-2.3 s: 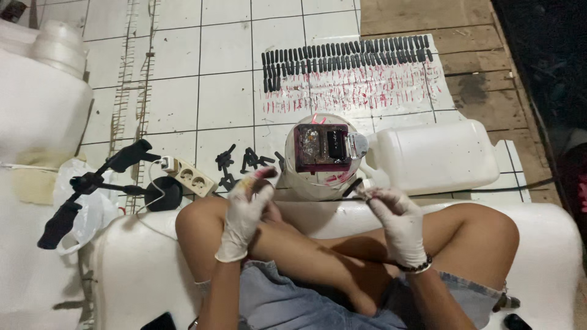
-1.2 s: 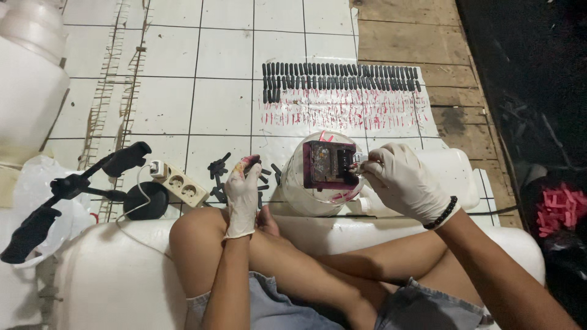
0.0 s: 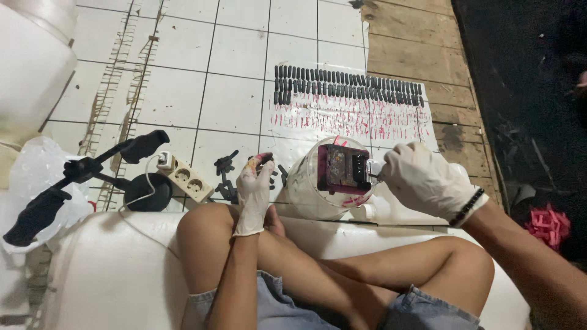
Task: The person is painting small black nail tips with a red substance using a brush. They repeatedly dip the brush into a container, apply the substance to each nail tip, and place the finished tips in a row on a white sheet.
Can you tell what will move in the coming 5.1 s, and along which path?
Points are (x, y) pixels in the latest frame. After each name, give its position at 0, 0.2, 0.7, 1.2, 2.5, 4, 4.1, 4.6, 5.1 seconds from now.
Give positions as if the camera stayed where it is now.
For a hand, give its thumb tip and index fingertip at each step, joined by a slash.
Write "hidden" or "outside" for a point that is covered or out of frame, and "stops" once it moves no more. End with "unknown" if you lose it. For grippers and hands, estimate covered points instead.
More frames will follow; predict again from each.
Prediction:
small metal clip: (376, 176) (398, 183) (382, 244) (381, 249) (400, 230) (379, 172) (378, 174) (379, 174) (392, 173)
black nail tip: (369, 171) (384, 180) (396, 238) (383, 251) (385, 228) (366, 173) (369, 175) (373, 172) (383, 177)
left hand: (270, 163)/(269, 155) (274, 172)/(273, 165) (404, 261)/(393, 248) (398, 256)/(398, 257) (353, 228)/(349, 210) (279, 175)/(277, 169) stops
right hand: (387, 170)/(395, 165) (401, 186)/(400, 187) (391, 255)/(377, 230) (392, 262)/(389, 238) (409, 239)/(410, 218) (384, 179)/(383, 175) (386, 179)/(385, 175) (384, 178)/(390, 176) (394, 171)/(393, 167)

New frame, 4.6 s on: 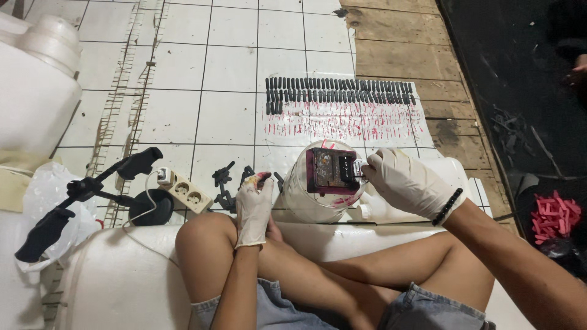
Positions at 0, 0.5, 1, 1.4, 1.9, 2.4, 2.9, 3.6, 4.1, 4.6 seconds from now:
small metal clip: (363, 171) (377, 170) (395, 176) (364, 128) (300, 111) (291, 102) stops
black nail tip: (357, 171) (368, 175) (384, 171) (353, 126) (291, 110) (283, 103) stops
left hand: (269, 180)/(269, 174) (267, 179)/(267, 174) (269, 180)/(271, 175) (264, 138)/(261, 138) (264, 132)/(264, 130) (262, 127)/(266, 125) (262, 129)/(265, 124) stops
right hand: (369, 175)/(374, 173) (378, 167)/(377, 164) (400, 173)/(391, 172) (369, 125)/(369, 124) (301, 106)/(305, 107) (293, 99)/(296, 103) stops

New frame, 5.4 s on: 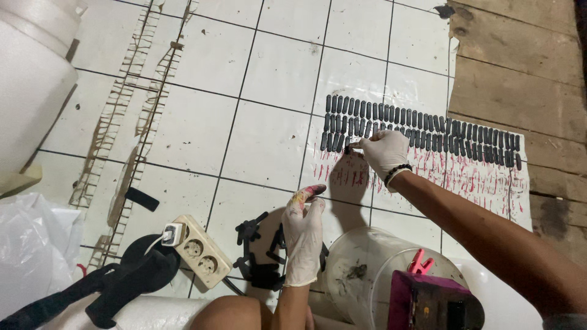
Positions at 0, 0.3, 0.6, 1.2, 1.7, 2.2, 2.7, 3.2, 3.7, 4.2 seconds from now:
small metal clip: (355, 145) (379, 149) (530, 229) outside outside outside outside outside outside outside
pile of black nail tips: (262, 254) (262, 254) (262, 254) (262, 254) (262, 254) (262, 254) (274, 254) (284, 261) (291, 258) (288, 253)
left hand: (323, 204)/(324, 188) (318, 201)/(319, 188) (304, 208)/(306, 201) outside outside (251, 247)/(255, 236) (254, 239)/(254, 228) (270, 297)/(257, 252) (278, 265)/(283, 221) (299, 297)/(298, 290)
right hand: (363, 145)/(365, 149) (385, 146)/(390, 150) (552, 244)/(553, 243) outside outside outside outside outside outside outside

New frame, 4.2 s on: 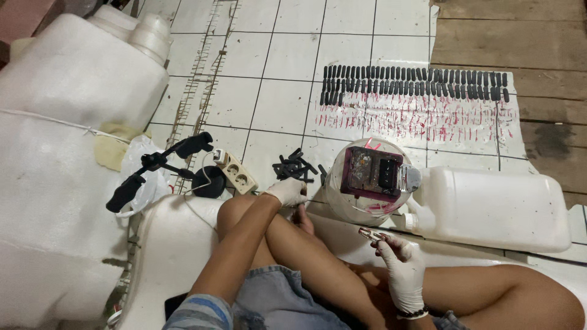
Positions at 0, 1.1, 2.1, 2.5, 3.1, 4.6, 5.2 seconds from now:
small metal clip: (371, 236) (374, 235) (379, 238) (375, 244) (365, 251) (405, 173) (399, 174)
black nail tip: hidden hidden (281, 162) (338, 233) (351, 245) (392, 175) (387, 177)
left hand: (302, 199)/(304, 198) (309, 168)/(306, 164) (287, 169)/(285, 156) (341, 246)/(339, 221) (353, 260)/(353, 235) (306, 161)/(306, 154) (307, 163)/(307, 157)
right hand: (382, 243)/(382, 239) (385, 242)/(388, 239) (390, 246)/(390, 245) (390, 250)/(385, 251) (378, 254)/(375, 260) (412, 179)/(412, 176) (408, 178)/(408, 177)

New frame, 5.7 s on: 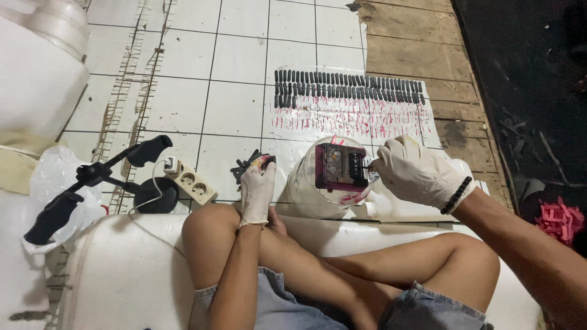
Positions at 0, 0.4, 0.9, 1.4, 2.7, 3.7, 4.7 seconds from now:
small metal clip: (370, 167) (367, 164) (380, 166) (374, 226) (383, 240) (368, 158) (375, 162)
black nail tip: (363, 168) (360, 167) (372, 168) (378, 214) (369, 244) (361, 156) (367, 162)
left hand: (272, 163)/(270, 157) (271, 162)/(270, 156) (270, 167)/(269, 159) (361, 237)/(351, 224) (360, 240)/(363, 228) (282, 177)/(282, 171) (281, 176)/(281, 171)
right hand: (380, 171)/(388, 166) (369, 171)/(380, 165) (384, 164)/(392, 161) (390, 230)/(374, 210) (394, 243)/(395, 242) (373, 160)/(376, 161) (384, 165)/(391, 165)

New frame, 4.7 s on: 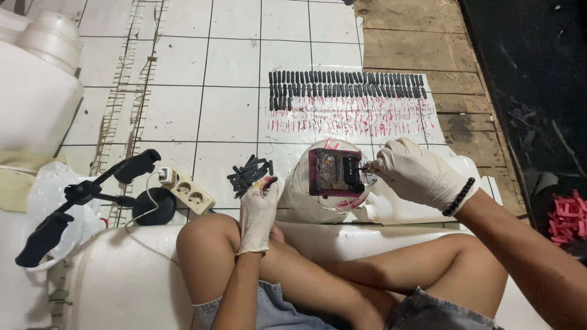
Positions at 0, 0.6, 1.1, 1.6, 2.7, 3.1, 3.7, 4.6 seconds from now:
small metal clip: (369, 167) (360, 167) (372, 163) (382, 140) (296, 99) (296, 99) (369, 94) (387, 207)
black nail tip: (359, 169) (355, 169) (364, 168) (369, 139) (292, 101) stops
left hand: (274, 184)/(275, 178) (273, 184)/(275, 179) (273, 184)/(274, 178) (273, 180)/(277, 176) (273, 166)/(279, 167) (273, 167)/(279, 168) (276, 173)/(281, 179) (252, 179)/(252, 183)
right hand: (378, 169)/(386, 169) (371, 168)/(377, 167) (376, 161)/(377, 155) (394, 138)/(387, 133) (299, 94)/(303, 97) (298, 91)/(299, 96) (379, 92)/(378, 85) (401, 211)/(395, 205)

